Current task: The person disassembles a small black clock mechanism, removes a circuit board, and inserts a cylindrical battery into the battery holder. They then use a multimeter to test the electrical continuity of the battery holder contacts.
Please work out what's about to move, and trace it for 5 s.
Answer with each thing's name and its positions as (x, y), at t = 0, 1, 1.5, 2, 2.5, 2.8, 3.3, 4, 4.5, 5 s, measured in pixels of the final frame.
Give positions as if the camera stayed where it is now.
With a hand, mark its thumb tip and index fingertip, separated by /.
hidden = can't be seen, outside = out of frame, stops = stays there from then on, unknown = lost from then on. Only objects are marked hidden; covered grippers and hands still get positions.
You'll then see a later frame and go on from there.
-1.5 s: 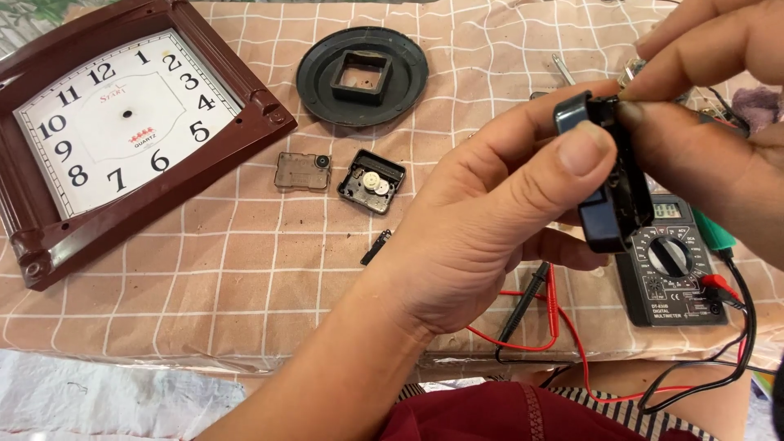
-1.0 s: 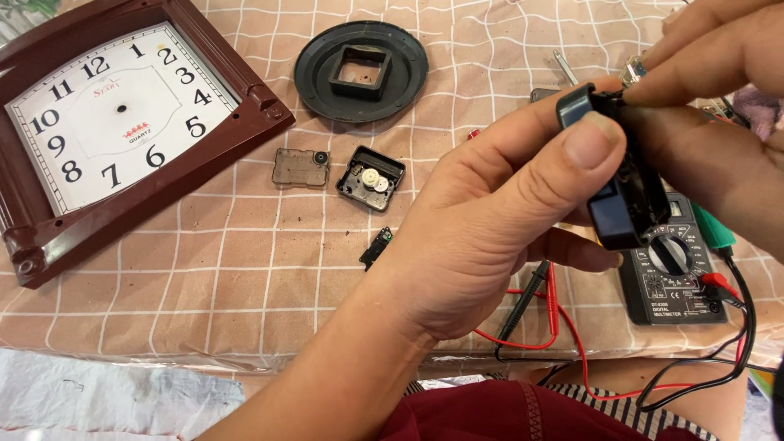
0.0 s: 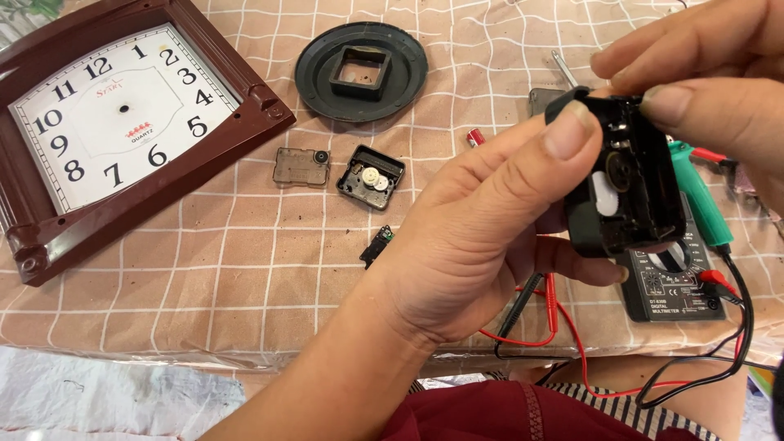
black clock mechanism housing: (620, 172) (598, 170) (358, 197) (345, 213) (414, 214) (418, 226) (439, 251) (405, 263) (366, 313) (365, 316)
green circuit board with copper coil and white gear: hidden hidden (513, 209) (513, 209) (513, 209) (509, 207) (499, 208) (478, 206) (442, 213) (442, 213)
left hand: (581, 125)/(636, 148) (543, 119)/(616, 130) (293, 185)/(372, 161) (288, 206)/(363, 188) (366, 211)/(408, 170) (376, 226)/(422, 187) (402, 252)/(440, 210) (361, 271)/(405, 217) (321, 334)/(369, 264) (319, 339)/(372, 268)
right hand: (655, 111)/(628, 89) (631, 102)/(593, 85) (580, 146)/(571, 122) (555, 191)/(553, 190) (500, 245)/(529, 254) (507, 242)/(529, 246) (526, 238)/(538, 237) (520, 231)/(530, 219) (497, 225)/(517, 194) (401, 252)/(369, 213)

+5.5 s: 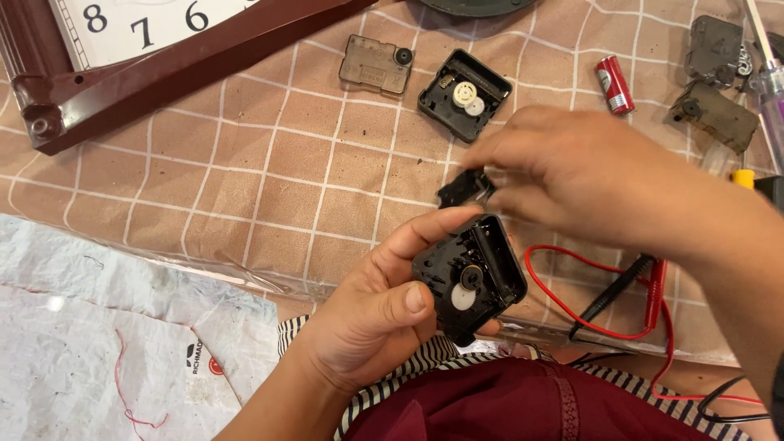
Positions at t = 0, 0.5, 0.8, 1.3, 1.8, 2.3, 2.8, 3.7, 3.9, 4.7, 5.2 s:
black clock mechanism housing: (470, 278) (474, 277) (472, 279) (565, 208) (567, 184) (560, 158) (550, 141) (551, 140) (554, 139) (559, 140) (566, 147)
green circuit board with copper coil and white gear: (617, 164) (617, 164) (617, 164) (610, 160) (616, 156) (669, 110) (684, 89) (632, 115) (626, 121) (600, 135) (603, 133)
green circuit board on black bracket: (466, 187) (487, 96) (493, 91) stops
left hand: (423, 297)/(473, 215) (428, 299)/(473, 215) (426, 298)/(472, 216) (536, 208)/(563, 144) (533, 169)/(560, 133) (521, 156)/(542, 105) (515, 151)/(525, 94) (517, 148)/(529, 90) (519, 147)/(531, 89) (527, 158)/(535, 97) (535, 165)/(542, 104)
right hand: (493, 205)/(461, 163) (518, 93)/(477, 65) (554, 72)/(511, 25) (630, 195)/(638, 183) (630, 187)/(623, 182) (698, 139)/(692, 127) (690, 133)/(686, 136) (652, 154)/(648, 127) (648, 158)/(650, 131) (626, 171)/(627, 143) (628, 172)/(629, 140)

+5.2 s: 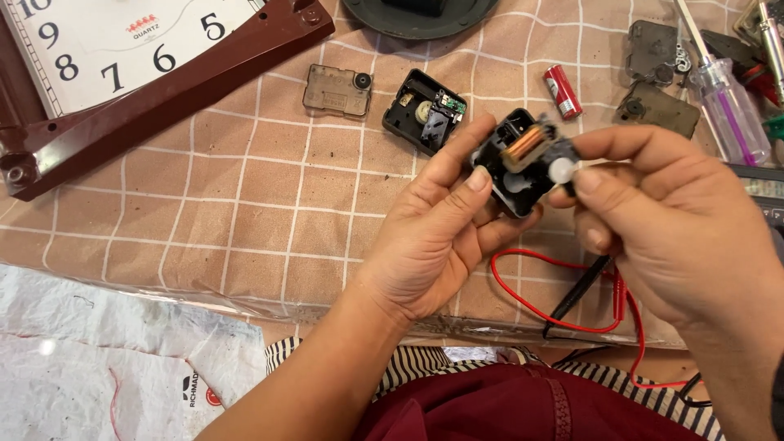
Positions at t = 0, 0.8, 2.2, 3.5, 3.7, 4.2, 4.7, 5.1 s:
black clock mechanism housing: (517, 163) (512, 166) (502, 165) (634, 124) (628, 134) (603, 152) (583, 174) (529, 212)
green circuit board with copper coil and white gear: (541, 151) (508, 165) (491, 162) (625, 103) (619, 114) (595, 135) (573, 156) (518, 200)
left hand: (488, 183)/(492, 124) (493, 180)/(495, 124) (488, 166)/(484, 125) (654, 131)/(657, 59) (642, 147)/(650, 61) (604, 163)/(611, 96) (592, 186)/(593, 130) (528, 199)/(527, 167)
right hand: (579, 181)/(576, 151) (545, 180)/(547, 163) (514, 189)/(518, 172) (644, 119)/(655, 102) (642, 127)/(654, 107) (614, 147)/(624, 126) (591, 154)/(601, 146) (536, 188)/(543, 187)

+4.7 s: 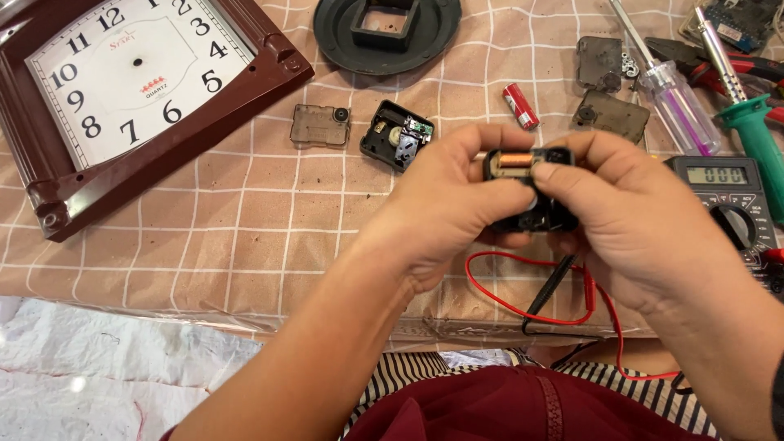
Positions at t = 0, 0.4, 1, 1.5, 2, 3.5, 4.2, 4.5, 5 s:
black clock mechanism housing: (530, 189) (490, 227) (421, 209) (429, 195) (435, 193) (501, 191) (502, 184) (506, 179) (510, 177)
green circuit board with copper coil and white gear: (519, 174) (479, 216) (410, 204) (416, 187) (423, 186) (489, 178) (490, 173) (496, 167) (501, 164)
tiny white magnetic rotor gear: hidden (480, 168) (480, 168) hidden hidden (508, 159) (512, 156) (514, 150) (530, 142)
left hand: (532, 200)/(533, 150) (483, 215)/(482, 186) (410, 209)/(406, 175) (416, 193)/(418, 155) (421, 191)/(424, 156) (489, 180)/(493, 137) (489, 176)/(495, 134) (495, 174)/(504, 125) (498, 168)/(506, 118)
right hand: (538, 170)/(546, 162) (496, 205)/(503, 203) (496, 162)/(489, 156) (490, 165)/(478, 158) (488, 170)/(482, 163) (509, 160)/(518, 137) (528, 165)/(532, 140) (531, 152)/(535, 141) (548, 140)/(549, 132)

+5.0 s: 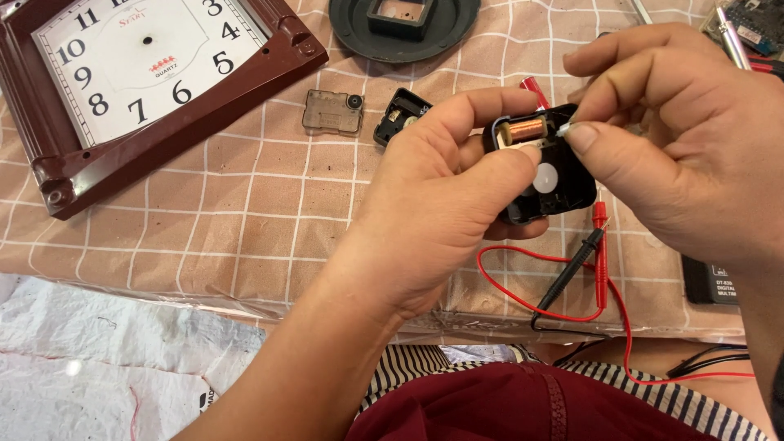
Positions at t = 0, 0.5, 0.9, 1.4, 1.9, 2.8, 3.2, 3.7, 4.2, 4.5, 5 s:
black clock mechanism housing: (541, 165) (545, 165) (545, 163) (547, 158) (551, 154) (553, 162) (548, 164) (555, 160) (570, 152) (579, 152) (574, 157)
green circuit board with copper coil and white gear: (533, 152) (537, 152) (539, 150) (541, 145) (546, 141) (546, 147) (539, 148) (546, 144) (563, 137) (572, 135) (573, 140)
tiny white magnetic rotor gear: (564, 130) (562, 130) (563, 127) (566, 123) (578, 113) (635, 105) (653, 112) (673, 113) (637, 118) (634, 120) (605, 122)
left hand: (532, 154)/(539, 105) (537, 155)/(544, 100) (540, 155)/(546, 103) (545, 146)/(551, 98) (546, 143)/(550, 97) (547, 148)/(546, 102) (540, 148)/(545, 106) (544, 147)/(548, 98) (563, 138)/(567, 87) (573, 138)/(578, 86) (577, 148)/(583, 90)
right hand: (581, 129)/(582, 121) (573, 130)/(581, 118) (576, 127)/(583, 114) (582, 125)/(585, 116) (590, 115)/(595, 110) (642, 111)/(664, 97) (664, 118)/(669, 86) (689, 113)/(693, 93) (645, 132)/(649, 92) (639, 127)/(661, 100) (623, 122)/(628, 103)

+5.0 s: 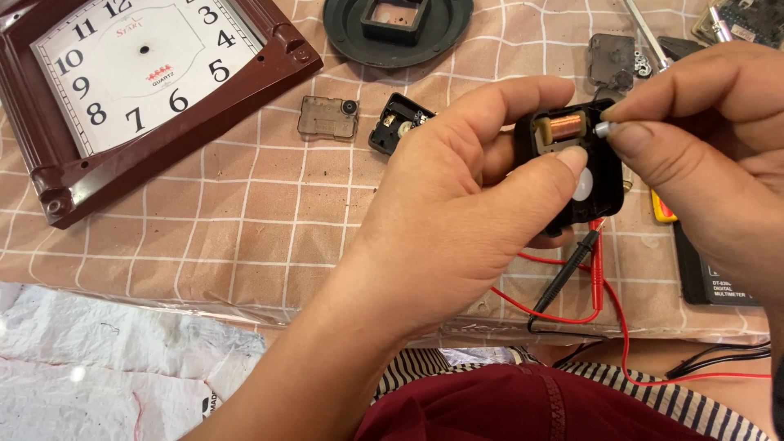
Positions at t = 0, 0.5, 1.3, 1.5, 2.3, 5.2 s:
black clock mechanism housing: (570, 167) (553, 173) (548, 173) (552, 168) (551, 175) (486, 219)
green circuit board with copper coil and white gear: (568, 149) (551, 160) (543, 159) (548, 154) (546, 162) (474, 213)
tiny white magnetic rotor gear: (601, 129) (570, 143) (558, 143) (568, 135) (563, 145) (487, 195)
left hand: (572, 158)/(577, 98) (557, 170)/(559, 112) (543, 168)/(550, 112) (548, 163)/(555, 109) (548, 165)/(551, 120) (458, 218)/(474, 181)
right hand: (620, 128)/(625, 109) (580, 142)/(589, 132) (565, 139)/(569, 127) (571, 135)/(578, 126) (563, 142)/(572, 132) unknown

